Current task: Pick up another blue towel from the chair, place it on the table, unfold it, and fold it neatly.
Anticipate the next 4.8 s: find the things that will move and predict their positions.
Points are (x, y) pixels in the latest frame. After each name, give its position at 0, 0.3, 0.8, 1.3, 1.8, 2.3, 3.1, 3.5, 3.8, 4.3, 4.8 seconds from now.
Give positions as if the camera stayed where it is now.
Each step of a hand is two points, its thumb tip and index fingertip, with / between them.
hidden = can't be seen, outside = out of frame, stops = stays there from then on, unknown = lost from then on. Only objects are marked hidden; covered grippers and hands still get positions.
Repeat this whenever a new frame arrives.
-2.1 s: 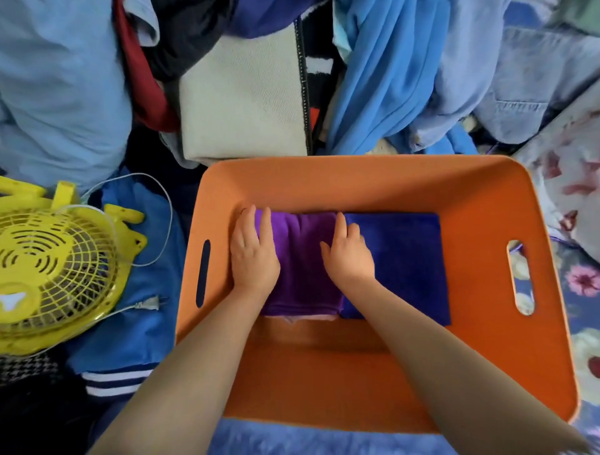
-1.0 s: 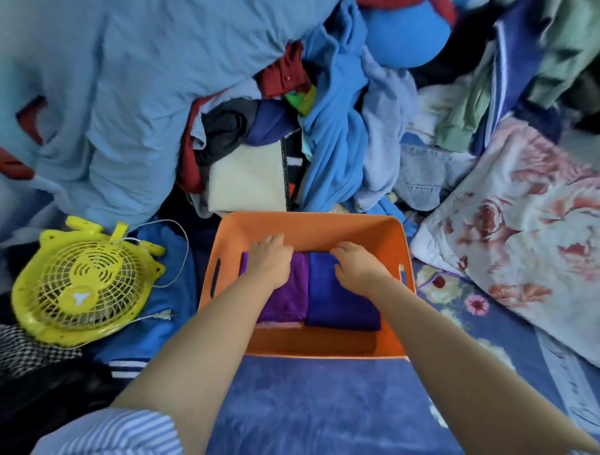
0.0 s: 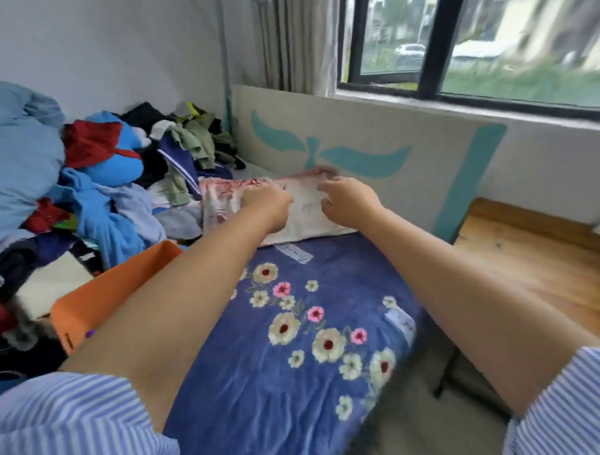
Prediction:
left hand: (279, 204)/(278, 202) (516, 227)/(517, 224) outside outside outside outside outside outside outside outside outside
right hand: (323, 196)/(316, 188) (580, 232)/(574, 223) outside outside outside outside outside outside outside outside outside

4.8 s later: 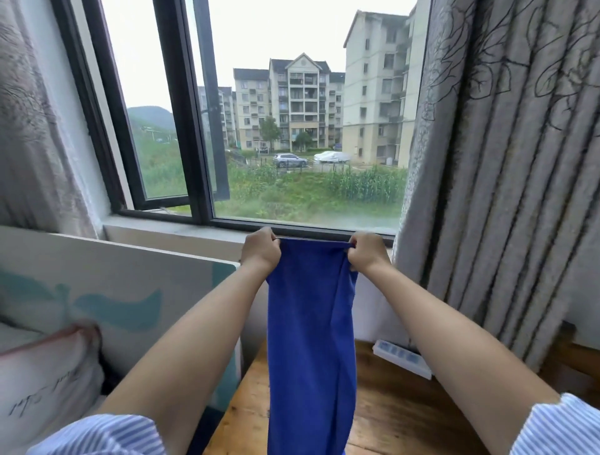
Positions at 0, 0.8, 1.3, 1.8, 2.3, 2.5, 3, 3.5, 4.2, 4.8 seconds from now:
blue towel: (311, 352) (298, 333) outside (312, 415) (316, 440) (317, 440) (317, 438) (311, 389) (311, 414) outside
left hand: (273, 237)/(271, 241) (251, 267)/(248, 271) outside (287, 367)/(287, 340) outside outside outside (266, 349)/(265, 344) (243, 424)/(245, 436) (265, 440)/(264, 441)
right hand: (358, 250)/(349, 253) (345, 282)/(345, 283) outside (348, 378)/(354, 355) outside outside outside (361, 368)/(360, 360) (379, 452)/outside (362, 448)/outside

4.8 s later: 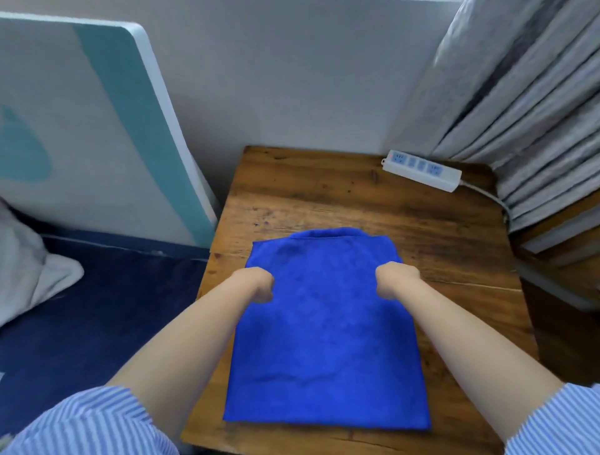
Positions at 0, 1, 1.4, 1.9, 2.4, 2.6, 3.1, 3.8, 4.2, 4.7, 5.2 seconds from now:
blue towel: (326, 330) (324, 301) (326, 330) (332, 352) (331, 350) (331, 348) (332, 353) (327, 346) (318, 355) (312, 362) (313, 373)
left hand: (268, 290)/(265, 286) (292, 230)/(295, 233) (309, 255)/(311, 255) (301, 285)/(299, 288) (274, 264)/(273, 267) (278, 258)/(271, 261) (284, 273)/(275, 272) (240, 255)/(230, 263) (213, 270)/(209, 279) (208, 266)/(207, 267) (223, 292)/(216, 285)
right hand: (386, 283)/(385, 290) (355, 244)/(355, 241) (373, 282)/(366, 286) (396, 311)/(389, 304) (391, 294)/(390, 294) (398, 314)/(400, 306) (408, 322)/(400, 308) (397, 268)/(399, 275) (394, 281)/(393, 286) (408, 272)/(410, 277) (424, 296)/(421, 303)

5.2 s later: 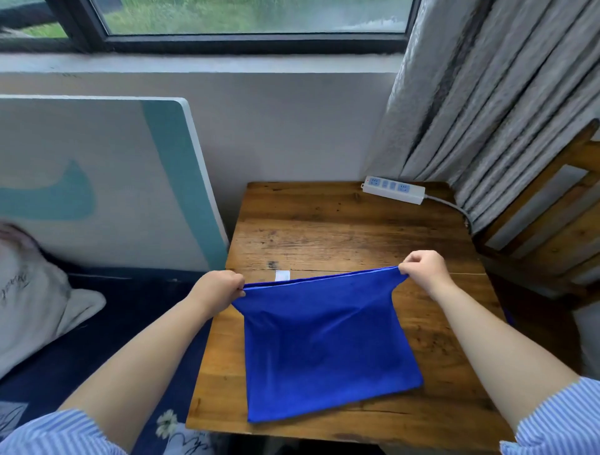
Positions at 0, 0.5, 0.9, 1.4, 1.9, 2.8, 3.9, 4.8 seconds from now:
blue towel: (324, 340) (325, 347) (325, 342) (304, 278) (299, 175) (301, 155) (320, 297) (322, 308)
left hand: (246, 284)/(240, 281) (248, 293)/(237, 298) (245, 275)/(242, 276) (215, 186)/(227, 188) (183, 156)/(196, 151) (203, 127)/(211, 128) (262, 358)/(260, 357) (289, 270)/(281, 258)
right hand: (402, 271)/(399, 275) (405, 286)/(404, 285) (417, 284)/(412, 281) (409, 214)/(401, 216) (414, 123)/(411, 124) (409, 128)/(404, 126) (395, 362)/(392, 360) (348, 257)/(357, 241)

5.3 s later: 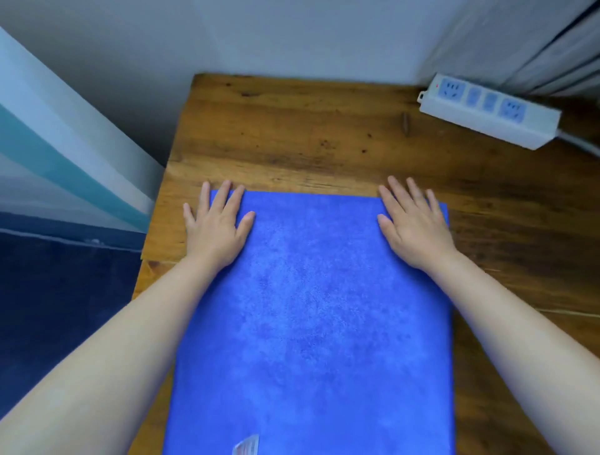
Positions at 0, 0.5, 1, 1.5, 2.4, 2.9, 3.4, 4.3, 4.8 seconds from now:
blue towel: (314, 328) (317, 337) (315, 386) (314, 403) (314, 386) (314, 386) (314, 386) (368, 417) (429, 448)
left hand: (248, 211)/(239, 184) (223, 204)/(228, 191) (159, 384)/(169, 376) outside (231, 434)/(236, 392) (248, 345)/(232, 305) (256, 345)/(236, 303) (448, 317)/(462, 325) (393, 327)/(414, 318)
right hand: (378, 215)/(379, 184) (444, 214)/(435, 212) (496, 425)/(485, 405) outside outside/(374, 433) (378, 358)/(390, 319) (437, 427)/(479, 394) (523, 439)/(522, 418) outside

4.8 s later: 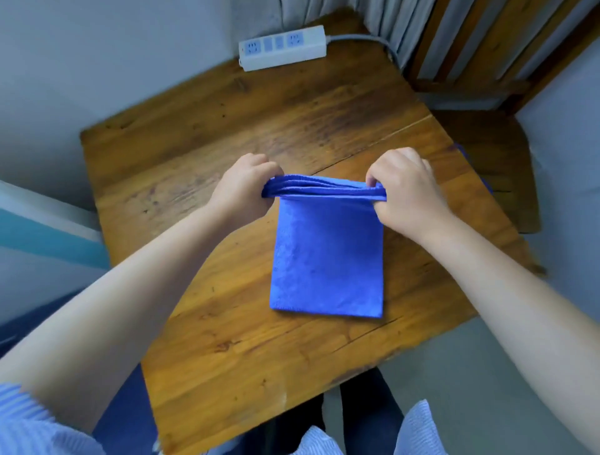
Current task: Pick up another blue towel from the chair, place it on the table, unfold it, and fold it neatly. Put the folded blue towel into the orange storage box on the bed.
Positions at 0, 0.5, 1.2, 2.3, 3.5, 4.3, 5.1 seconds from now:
blue towel: (328, 242) (327, 259) (326, 267) (332, 268) outside hidden hidden
left hand: (264, 187)/(276, 178) (263, 291)/(272, 291) (277, 259)/(291, 239) (282, 289)/(255, 260) unknown
right hand: (376, 192)/(372, 186) (390, 309)/(372, 302) (366, 263)/(359, 246) (288, 231)/(278, 205) outside unknown

